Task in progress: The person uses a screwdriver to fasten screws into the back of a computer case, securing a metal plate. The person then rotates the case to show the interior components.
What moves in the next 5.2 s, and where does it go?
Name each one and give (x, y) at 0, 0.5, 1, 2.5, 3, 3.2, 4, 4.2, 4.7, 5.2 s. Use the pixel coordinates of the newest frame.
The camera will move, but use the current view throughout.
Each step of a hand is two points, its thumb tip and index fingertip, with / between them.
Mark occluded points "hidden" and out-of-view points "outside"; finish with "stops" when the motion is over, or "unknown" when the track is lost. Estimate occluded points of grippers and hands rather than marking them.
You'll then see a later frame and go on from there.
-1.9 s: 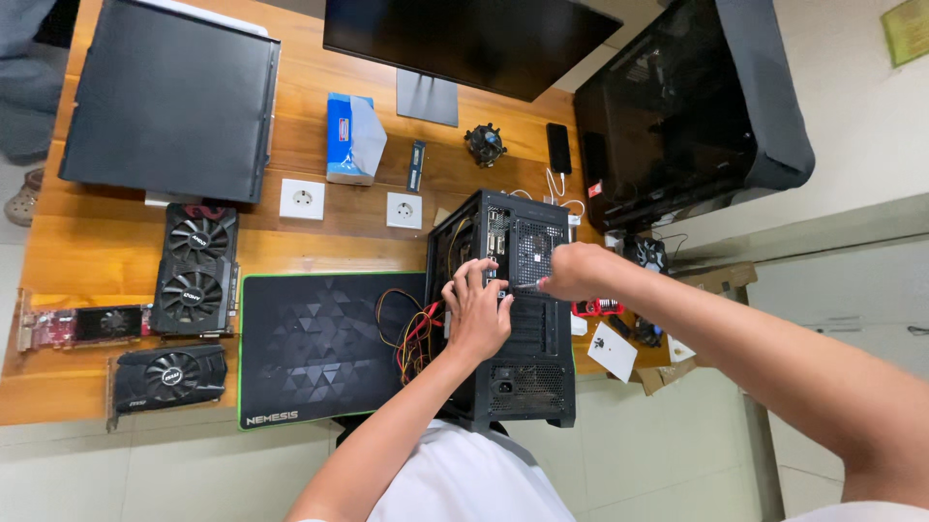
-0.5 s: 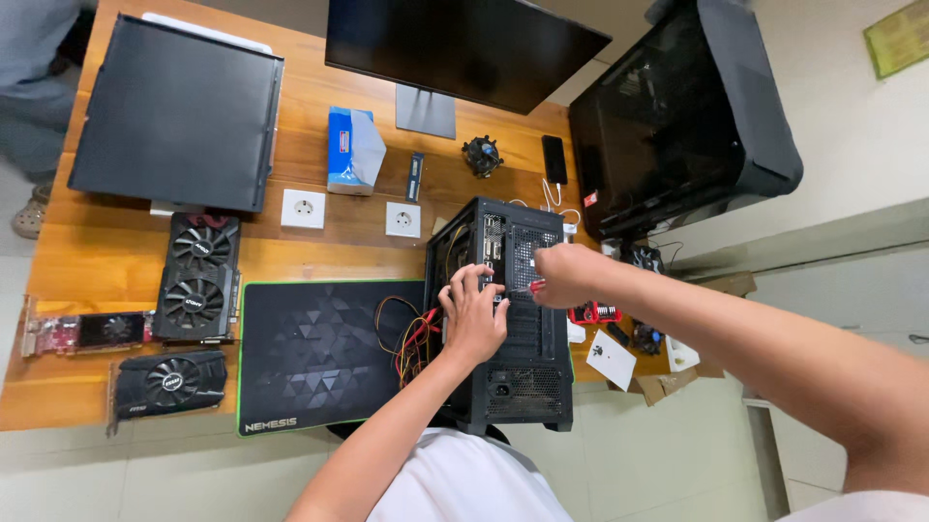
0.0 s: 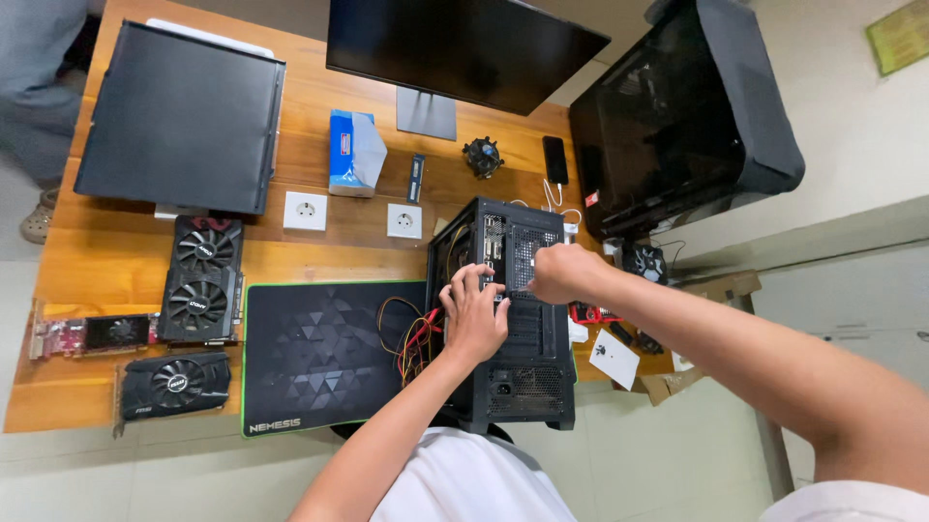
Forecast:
black open-sided computer case: (507, 316) (506, 317) (505, 316) (524, 319) (526, 317) (522, 319) (549, 317) (554, 316) (545, 315) (553, 313)
red-handled screwdriver: (533, 289) (532, 286) (533, 289) (576, 309) (570, 293) (562, 296) (546, 342) (545, 345) stops
left hand: (507, 303)/(501, 295) (506, 304)/(501, 295) (506, 304)/(501, 296) (521, 297)/(511, 298) (529, 294)/(518, 296) (527, 295)/(518, 295) (530, 290)/(527, 294) (534, 287)/(530, 294) (511, 295)/(495, 290) (512, 292)/(502, 286)
right hand: (533, 283)/(547, 284) (537, 279)/(544, 277) (544, 298)/(550, 293) (560, 306)/(563, 318) (555, 297)/(558, 302) (548, 299)/(550, 304) (544, 354)/(546, 347) (544, 357)/(547, 351) (543, 362)/(548, 352) (549, 362)/(555, 355)

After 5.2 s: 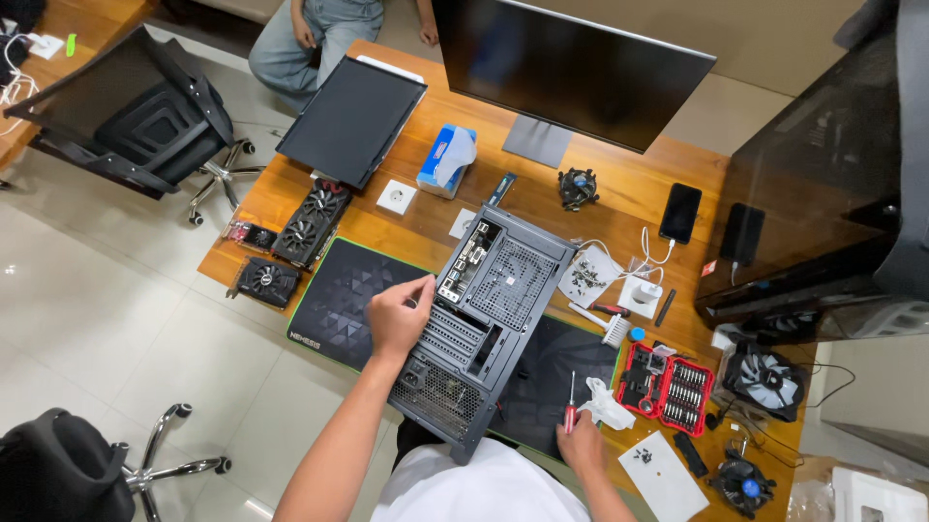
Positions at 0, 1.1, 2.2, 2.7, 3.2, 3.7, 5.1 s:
black open-sided computer case: (479, 328) (479, 322) (441, 314) (424, 301) (407, 286) (392, 277) (411, 295)
left hand: (431, 283)/(430, 276) (505, 390)/(508, 337) (442, 363)/(453, 304) (388, 323)/(398, 270) (339, 290)/(353, 241) (320, 278)/(334, 234) (342, 307)/(352, 267)
right hand: (560, 426)/(575, 423) (530, 436)/(532, 429) (503, 364)/(507, 364) (491, 350)/(485, 347) (476, 333)/(468, 331) (454, 317)/(450, 319) (467, 318)/(474, 326)

